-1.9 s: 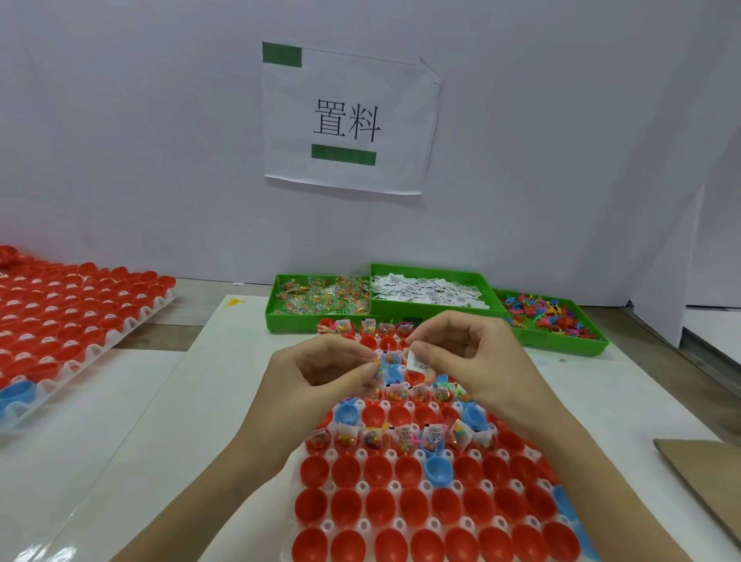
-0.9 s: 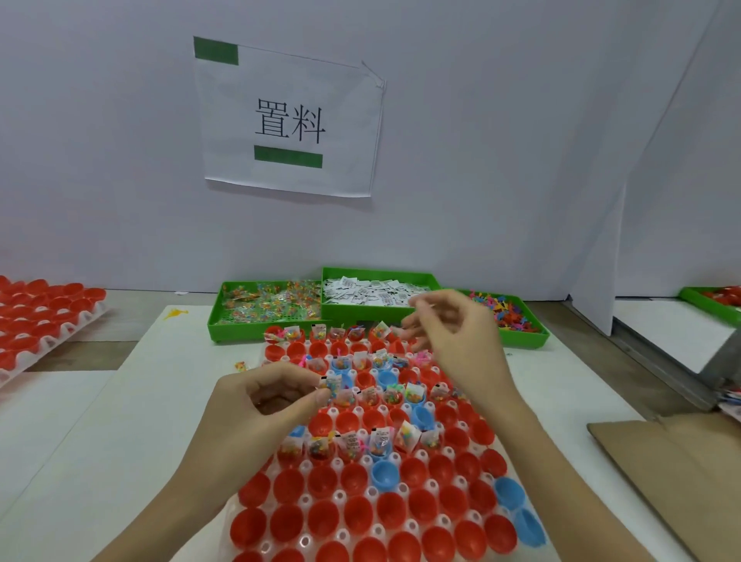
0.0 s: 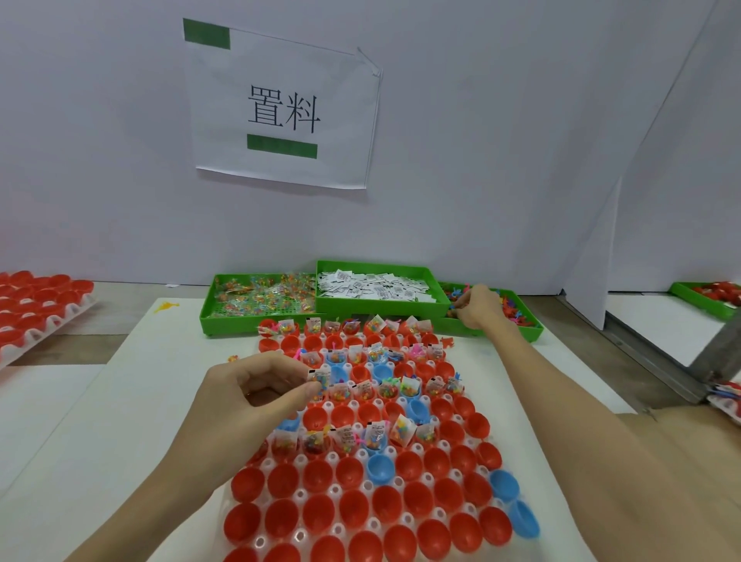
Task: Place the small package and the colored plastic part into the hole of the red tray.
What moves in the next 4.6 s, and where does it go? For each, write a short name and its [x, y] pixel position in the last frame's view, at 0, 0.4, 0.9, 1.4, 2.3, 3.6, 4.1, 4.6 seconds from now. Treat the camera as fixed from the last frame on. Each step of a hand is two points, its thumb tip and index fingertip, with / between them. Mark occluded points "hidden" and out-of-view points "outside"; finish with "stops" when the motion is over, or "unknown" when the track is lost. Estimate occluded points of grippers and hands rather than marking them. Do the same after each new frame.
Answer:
small clear bead packet: [318, 382] [316, 378] [318, 380] [341, 397] [464, 388] [452, 426] [447, 433] [453, 432]
folded white paper slip: [315, 377] [313, 373] [314, 374] [339, 391] [462, 379] [452, 417] [454, 424] [456, 430]
yellow plastic part: hidden hidden [454, 291] [426, 344] [460, 368] [458, 408] [453, 423] [457, 415]
left hand: [318, 391]/[314, 382] [315, 387]/[311, 377] [316, 389]/[311, 379] [337, 409]/[337, 388] [463, 390]/[458, 379] [455, 426]/[448, 414] [452, 415]/[451, 420] [458, 423]/[452, 420]
right hand: [453, 313]/[457, 311] [450, 309]/[452, 310] [456, 295]/[459, 293] [426, 345]/[427, 338] [465, 378]/[459, 369] [456, 420]/[456, 411] [459, 432]/[452, 426] [460, 413]/[453, 413]

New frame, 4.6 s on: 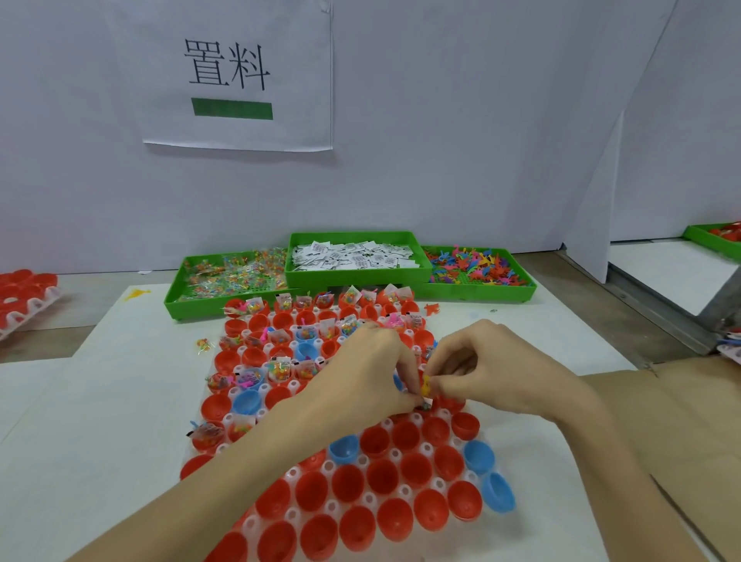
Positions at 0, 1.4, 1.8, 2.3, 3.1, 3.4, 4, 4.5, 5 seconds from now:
small clear bead packet: hidden hidden [213, 277] [221, 328] [201, 344] [192, 335] [193, 341] [236, 373] [245, 381]
folded white paper slip: hidden hidden hidden hidden hidden hidden [350, 247] [278, 341] [249, 374]
left hand: [428, 394]/[422, 391] [225, 289]/[213, 281] [208, 283]/[207, 284] [220, 341]/[220, 310] [214, 356]/[203, 324] [190, 338]/[194, 319] [198, 346]/[194, 325] [238, 384]/[226, 368] [251, 396]/[248, 360]
right hand: [432, 384]/[423, 384] [396, 340]/[395, 366] [406, 330]/[403, 354] [383, 305]/[370, 298] [327, 258]/[343, 252] [329, 248]/[337, 253] [345, 245]/[353, 250] [285, 341]/[280, 339] [258, 382]/[252, 376]

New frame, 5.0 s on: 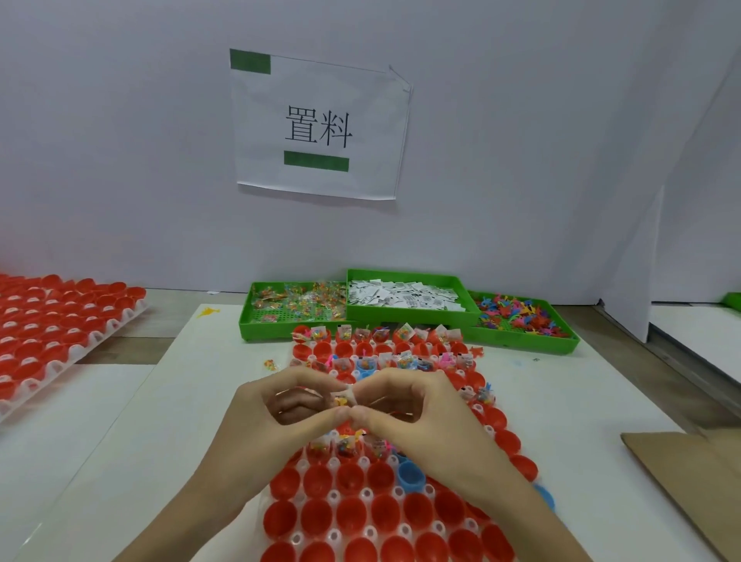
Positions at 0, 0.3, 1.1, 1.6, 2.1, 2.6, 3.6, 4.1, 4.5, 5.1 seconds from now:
small clear bead packet: [343, 402] [350, 402] [343, 400] [347, 401] [424, 415] [520, 411] [508, 441] stops
folded white paper slip: [346, 396] [351, 393] [345, 391] [348, 394] [426, 411] [523, 403] hidden hidden hidden hidden
purple plastic part: hidden hidden hidden [487, 306] [464, 379] [526, 394] hidden hidden [512, 429] [512, 429]
left hand: [350, 415]/[344, 383] [348, 411]/[350, 393] [341, 409]/[339, 397] [343, 413]/[344, 400] [421, 426]/[424, 406] [519, 406]/[517, 396] [505, 426]/[512, 429] [502, 423]/[507, 421] [391, 317]/[388, 320] [273, 316]/[273, 304]
right hand: [354, 404]/[347, 398] [361, 402]/[355, 395] [486, 325]/[493, 325] [490, 310]/[487, 309] [464, 379]/[456, 377] [523, 406]/[515, 395] [520, 435]/[515, 436] [514, 435]/[514, 430] [524, 370]/[510, 392] [492, 369]/[482, 393]

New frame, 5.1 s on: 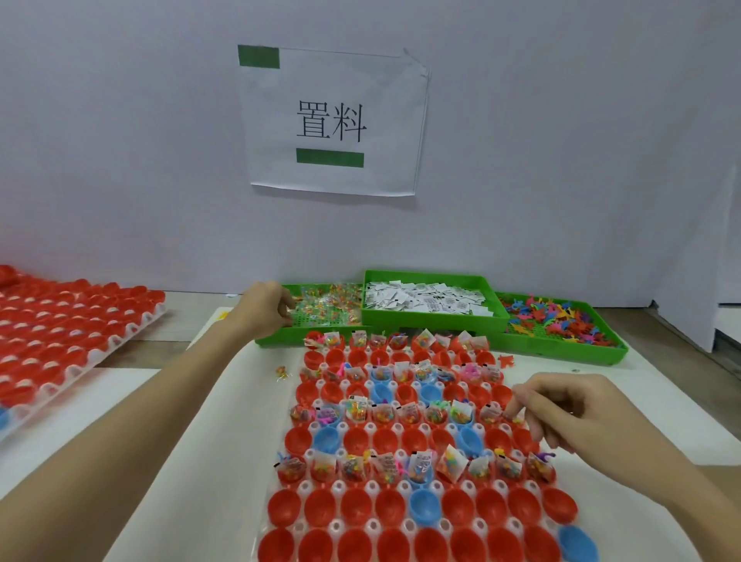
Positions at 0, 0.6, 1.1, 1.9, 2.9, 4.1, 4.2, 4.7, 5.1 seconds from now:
small clear bead packet: [294, 306] [323, 372] [307, 373] [305, 379] [355, 414] [331, 401] [332, 400] [342, 411] [341, 414]
folded white paper slip: hidden hidden hidden [423, 290] [359, 400] [331, 393] [332, 393] [341, 403] [340, 405]
blue plastic part: hidden hidden hidden hidden hidden hidden hidden [533, 307] [518, 314]
left hand: [287, 320]/[288, 308] [328, 386]/[326, 359] [311, 387]/[312, 357] [311, 384]/[313, 359] [350, 415]/[351, 399] [335, 408]/[340, 395] [335, 407]/[341, 395] [344, 417]/[349, 403] [344, 416]/[346, 406]
right hand: [520, 389]/[509, 415] [489, 363]/[475, 359] [403, 286]/[414, 282] [427, 290]/[430, 290] [365, 417]/[361, 409] [514, 327]/[515, 321] [516, 325]/[518, 323] [537, 316]/[539, 312] [525, 317]/[520, 307]

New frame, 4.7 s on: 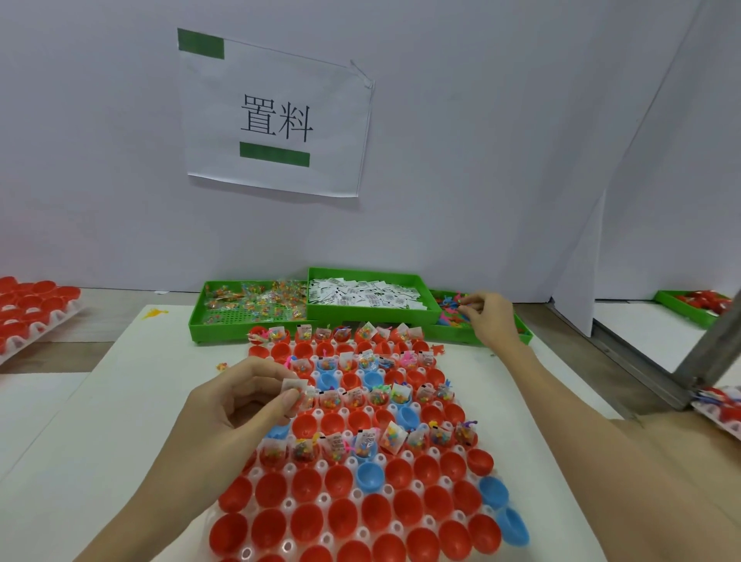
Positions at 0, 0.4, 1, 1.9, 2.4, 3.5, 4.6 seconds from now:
small clear bead packet: [296, 392] [296, 393] [296, 388] [231, 522] [225, 533] stops
folded white paper slip: [294, 386] [293, 387] [289, 381] [230, 514] hidden hidden hidden
blue plastic part: [460, 301] [448, 306] [299, 371] hidden hidden hidden hidden
left hand: [297, 399]/[302, 385] [297, 397]/[300, 387] [290, 396]/[293, 376] [222, 524]/[215, 511] [218, 529]/[228, 519] [236, 381]/[235, 400] [233, 299]/[240, 299]
right hand: [463, 309]/[465, 305] [454, 308]/[450, 299] [307, 383]/[306, 375] [241, 520]/[236, 507] [220, 531]/[221, 528] [299, 409]/[295, 432] [338, 374]/[333, 393]

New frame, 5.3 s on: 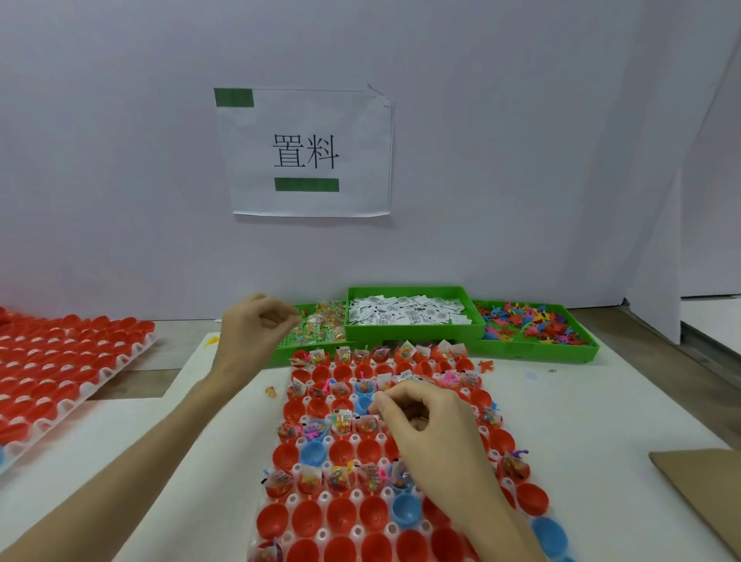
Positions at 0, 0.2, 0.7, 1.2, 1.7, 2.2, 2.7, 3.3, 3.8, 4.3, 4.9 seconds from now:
small clear bead packet: [299, 316] [309, 365] [288, 384] [282, 378] [285, 382] [285, 382] [303, 401] [317, 420] [311, 411] [312, 414] [321, 425]
folded white paper slip: hidden hidden hidden hidden hidden [396, 303] [317, 394] [320, 414] [315, 406] [314, 408] [323, 420]
left hand: [296, 322]/[295, 316] [304, 377]/[304, 368] [288, 393]/[282, 385] [278, 386]/[281, 372] [280, 389]/[283, 375] [281, 390]/[281, 378] [302, 409]/[300, 386] [314, 426]/[315, 417] [306, 422]/[308, 410] [306, 423]/[308, 410] [313, 429]/[316, 417]
right hand: [377, 395]/[369, 411] [381, 393]/[374, 407] [380, 337]/[374, 344] [371, 319]/[381, 310] [376, 317]/[383, 317] [392, 300]/[401, 307] [321, 399]/[318, 393] [366, 386]/[355, 386] [495, 332]/[497, 329] [492, 334]/[495, 337] [402, 352]/[395, 345]

